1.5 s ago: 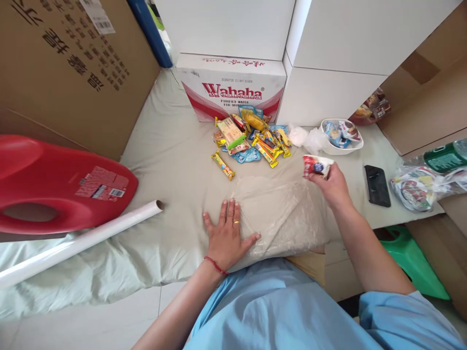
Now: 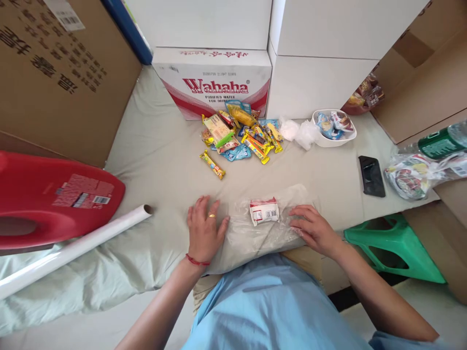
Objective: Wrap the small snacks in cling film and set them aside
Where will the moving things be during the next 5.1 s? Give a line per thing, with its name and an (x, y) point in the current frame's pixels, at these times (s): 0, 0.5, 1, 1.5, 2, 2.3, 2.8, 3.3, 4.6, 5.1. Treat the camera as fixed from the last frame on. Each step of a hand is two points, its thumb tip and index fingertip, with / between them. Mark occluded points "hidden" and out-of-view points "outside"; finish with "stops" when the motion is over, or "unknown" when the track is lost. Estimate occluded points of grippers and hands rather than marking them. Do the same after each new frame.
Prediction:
red and white snack packet: (264, 212) (264, 212) (264, 212) (262, 208) (262, 204) (262, 205) (262, 203) (262, 203) hidden (340, 125)
clear cling film sheet: (266, 220) (263, 218) (257, 203) (261, 203) (261, 207) (266, 209) (274, 208) (272, 207) hidden (340, 125)
left hand: (224, 216)/(223, 203) (229, 243)/(245, 221) (224, 211)/(223, 218) (248, 226)/(261, 215) (246, 224)/(256, 219) (216, 207)/(213, 200) (265, 220)/(270, 215) (264, 226)/(272, 213) (200, 245)/(201, 237) (198, 244)/(200, 236)
right hand: (296, 228)/(287, 227) (287, 200)/(286, 203) (293, 191)/(294, 195) (261, 180)/(262, 168) (261, 222)/(257, 223) (261, 225)/(248, 218) (264, 230)/(253, 226) (289, 209)/(291, 210) unknown

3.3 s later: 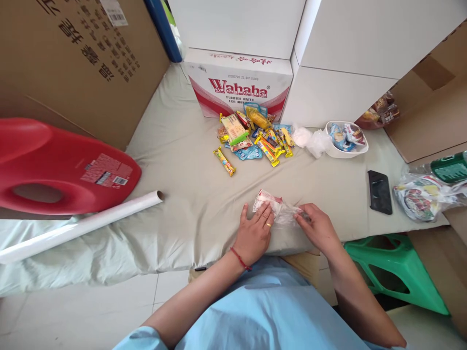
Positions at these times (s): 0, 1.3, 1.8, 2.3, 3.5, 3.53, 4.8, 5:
red and white snack packet: (267, 204) hidden (351, 138) (346, 139) (352, 139) stops
clear cling film sheet: (277, 209) hidden (352, 138) (347, 139) (352, 139) stops
clear cling film sheet: (319, 143) (319, 143) (319, 143) (319, 143) (331, 135) (330, 136) (247, 213) (252, 213)
crumpled cling film wad: hidden hidden hidden hidden (293, 182) (293, 182) (295, 161) (291, 166)
left hand: (267, 227)/(276, 215) (203, 237)/(206, 229) (202, 236)/(206, 228) (202, 235)/(205, 228) (201, 236)/(206, 230) (203, 235)/(207, 230) (250, 222)/(245, 217) (253, 219)/(250, 219)

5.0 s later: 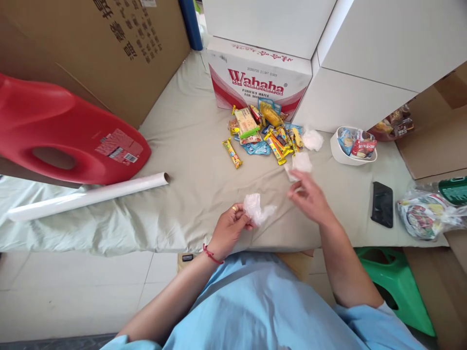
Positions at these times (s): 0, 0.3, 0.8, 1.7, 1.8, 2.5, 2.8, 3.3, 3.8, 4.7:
clear cling film sheet: (253, 207) (251, 201) (263, 208) (242, 210) (242, 212) (249, 209) (253, 209) (259, 219) (267, 215) (256, 200)
small crumpled cling film piece: (267, 212) (279, 199) (271, 180) (273, 181) (270, 184) (283, 177) stops
left hand: (255, 212)/(251, 212) (253, 207)/(244, 212) (260, 214)/(259, 226) (226, 211)/(222, 214) (223, 213)/(218, 216) (233, 204)/(227, 208) (234, 206)/(227, 212) (240, 211)/(231, 214) (251, 209)/(242, 210) (227, 212)/(222, 200)
right hand: (287, 194)/(287, 176) (288, 207)/(286, 205) (272, 209)/(271, 216) (276, 193)/(277, 182) (271, 193)/(269, 182) (270, 219)/(265, 217) (276, 214)/(274, 220) (275, 206)/(273, 212) (282, 200)/(281, 208) (285, 211)/(280, 216)

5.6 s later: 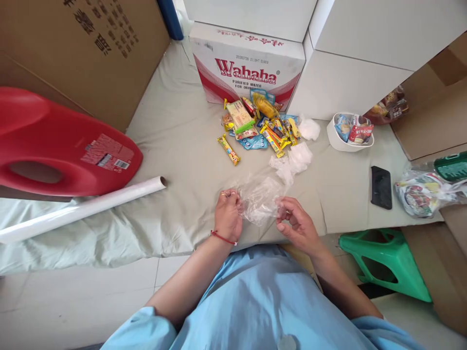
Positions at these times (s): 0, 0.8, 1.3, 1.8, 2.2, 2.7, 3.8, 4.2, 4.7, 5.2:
clear cling film sheet: (259, 198) (254, 194) (262, 197) (235, 195) (251, 200) (254, 201) (256, 209) stops
crumpled cling film wad: (301, 156) (301, 156) (301, 156) (301, 156) (301, 156) (301, 156) (301, 156) (312, 151) stops
small crumpled cling film piece: (282, 169) (282, 169) (282, 169) (282, 169) (282, 169) (282, 169) (282, 169) (295, 169) (294, 165) (294, 165)
left hand: (241, 192)/(233, 195) (215, 182)/(210, 188) (254, 200)/(243, 203) (190, 202)/(182, 209) (218, 218)/(229, 215) (233, 206)/(232, 192) (237, 223)/(227, 192) (237, 222)/(227, 193) (232, 215)/(226, 193) (230, 213)/(226, 193)
right hand: (278, 225)/(275, 205) (288, 211)/(286, 212) (285, 195)/(285, 186) (275, 196)/(275, 196) (276, 199)/(277, 202) (291, 203)/(289, 204) (295, 198)/(286, 190) (297, 167)/(293, 158) (277, 137)/(272, 131) (246, 124)/(252, 115)

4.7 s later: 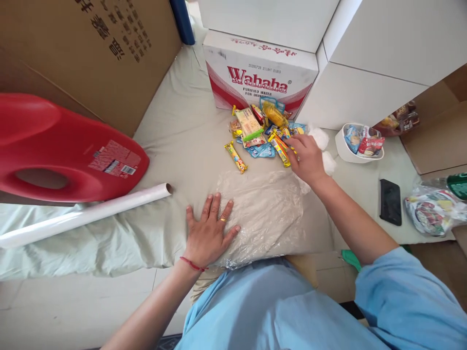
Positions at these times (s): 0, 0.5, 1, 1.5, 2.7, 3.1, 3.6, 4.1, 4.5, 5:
green-edged cracker packet: (250, 122) (250, 125) (245, 125) (262, 182) (263, 204) (274, 201) (254, 211) (256, 214) (259, 215) (261, 216)
right hand: (287, 148)/(282, 141) (255, 132)/(262, 123) (248, 137)/(254, 122) (266, 176)/(268, 178) (269, 211)/(262, 198) (275, 213)/(275, 198) (261, 222)/(254, 205) (264, 223)/(256, 207) (266, 224)/(258, 208) (276, 226)/(272, 208)

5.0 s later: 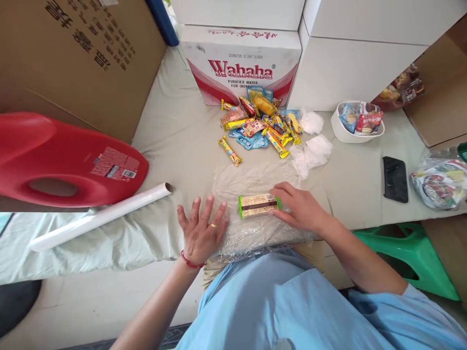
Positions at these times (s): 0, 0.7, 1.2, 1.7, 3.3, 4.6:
clear cling film sheet: (258, 210) (257, 196) (259, 191) (258, 191) (260, 202) (270, 200)
left hand: (223, 219)/(224, 201) (217, 222)/(222, 224) (200, 198)/(199, 190) (253, 207)/(262, 198) unknown
right hand: (272, 213)/(269, 196) (299, 211)/(294, 214) (294, 176)/(293, 174) (256, 170)/(256, 156) (265, 211)/(250, 212) (287, 200)/(289, 199)

